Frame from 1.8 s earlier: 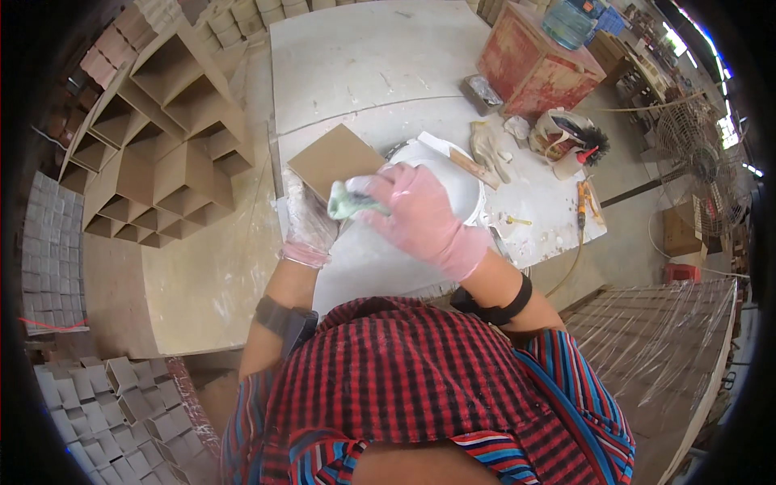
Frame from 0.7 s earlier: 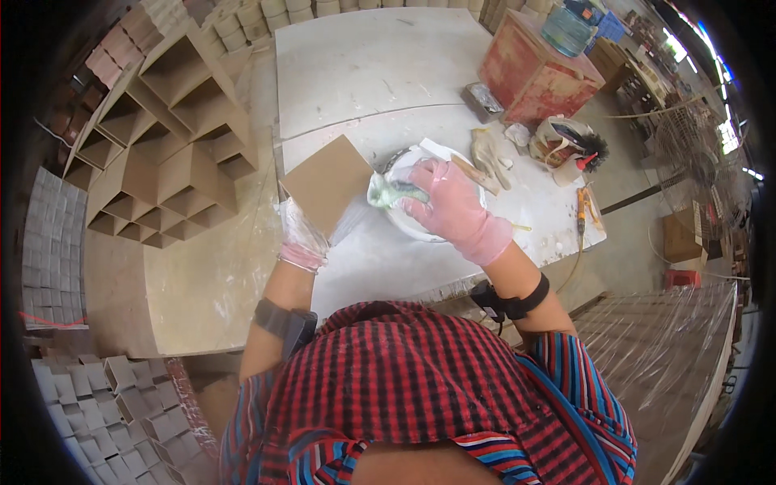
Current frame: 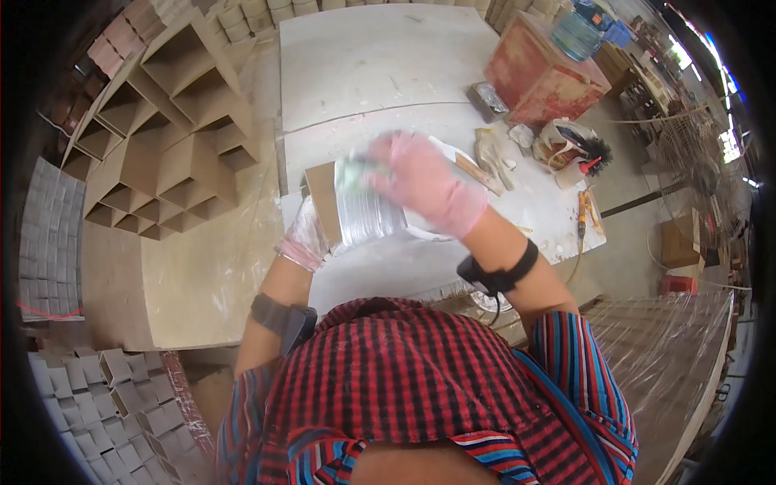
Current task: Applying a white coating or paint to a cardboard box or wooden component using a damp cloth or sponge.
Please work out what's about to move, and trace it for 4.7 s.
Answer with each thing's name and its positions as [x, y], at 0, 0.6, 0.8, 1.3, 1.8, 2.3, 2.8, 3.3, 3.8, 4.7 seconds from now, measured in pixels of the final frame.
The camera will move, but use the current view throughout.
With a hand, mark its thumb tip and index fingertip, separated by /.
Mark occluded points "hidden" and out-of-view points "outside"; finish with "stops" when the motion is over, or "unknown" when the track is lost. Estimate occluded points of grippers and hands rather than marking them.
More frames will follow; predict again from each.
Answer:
square cardboard box: [354, 204] [365, 208] [350, 195] [344, 196] [345, 176] [323, 179] [313, 174] [315, 177] [320, 183] [346, 201]
light green cloth: [359, 173] [346, 139] [332, 229] [335, 219] [406, 130] [385, 151] [365, 156] [357, 183] [370, 194] [353, 165]
left hand: [337, 189]/[351, 179] [338, 186]/[352, 179] [345, 199]/[355, 186] [328, 187]/[351, 182] [323, 178]/[336, 155] [304, 174]/[320, 158] [330, 173]/[331, 152] [291, 169]/[315, 153] [299, 169]/[326, 157] [318, 179]/[341, 174]
right hand: [365, 179]/[360, 158] [349, 150]/[345, 132] [345, 225]/[327, 200] [348, 210]/[338, 188] [413, 118]/[414, 102] [391, 153]/[395, 129] [365, 174]/[362, 151] [370, 190]/[365, 164] [378, 189]/[370, 166] [361, 183]/[349, 166]

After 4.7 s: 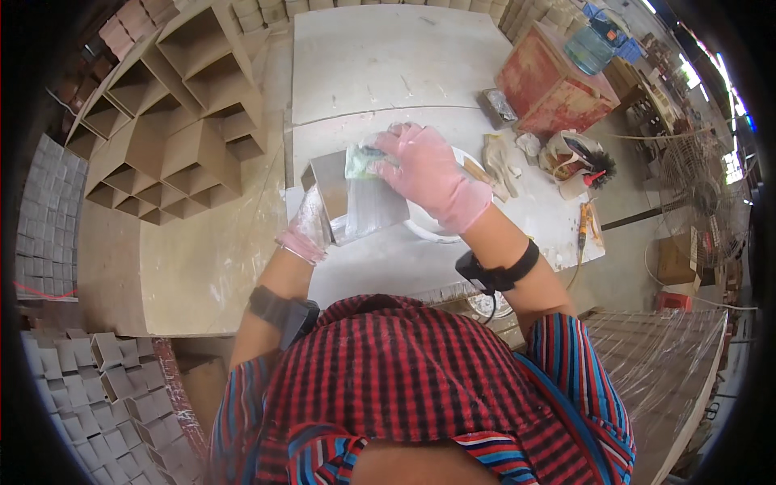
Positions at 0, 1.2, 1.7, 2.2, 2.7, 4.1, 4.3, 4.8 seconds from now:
square cardboard box: [356, 196] [349, 192] [340, 190] [368, 204] [363, 201] [331, 178] [353, 188] [345, 202]
light green cloth: [367, 161] [392, 156] [385, 213] [366, 111] [351, 100] [355, 212] [345, 132] [309, 176]
left hand: [331, 173]/[353, 169] [323, 173]/[344, 168] [318, 169]/[342, 165] [338, 181]/[358, 176] [334, 182]/[355, 175] [322, 159]/[341, 149] [335, 157]/[353, 157] [317, 165]/[338, 159]
right hand: [374, 180]/[363, 162] [402, 171]/[391, 148] [390, 202]/[378, 179] [370, 128]/[369, 109] [361, 112]/[359, 84] [369, 216]/[360, 187] [354, 141]/[352, 114] [318, 193]/[308, 168]

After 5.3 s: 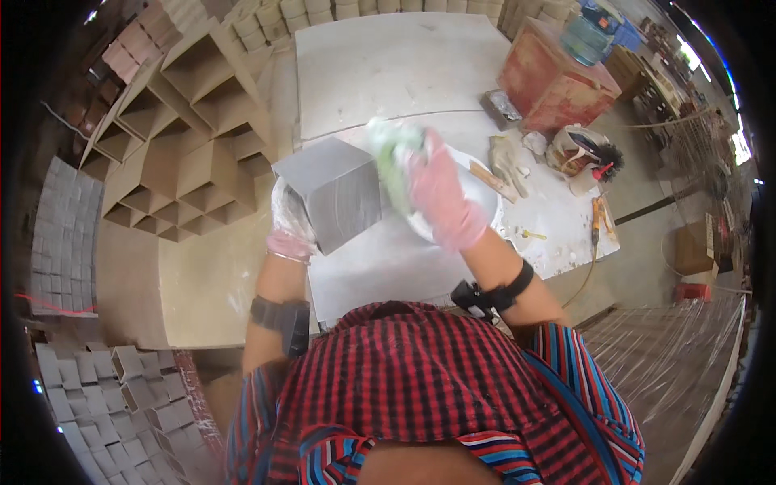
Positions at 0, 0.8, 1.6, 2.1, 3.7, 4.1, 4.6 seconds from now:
square cardboard box: [330, 192] [336, 189] [369, 193] [373, 207] [344, 188] [350, 193] [343, 192]
light green cloth: [393, 158] [334, 137] [349, 104] [312, 104] [334, 198] [378, 83] [406, 145]
left hand: [298, 163]/[322, 152] [316, 167]/[337, 157] [322, 171]/[348, 163] [324, 181]/[350, 174] [300, 162]/[339, 151] [298, 173]/[328, 161] [310, 181]/[337, 173]
right hand: [396, 164]/[393, 140] [355, 140]/[358, 107] [353, 128]/[346, 106] [315, 121]/[312, 97] [357, 195]/[342, 167] [381, 88]/[379, 73] [415, 125]/[402, 118]

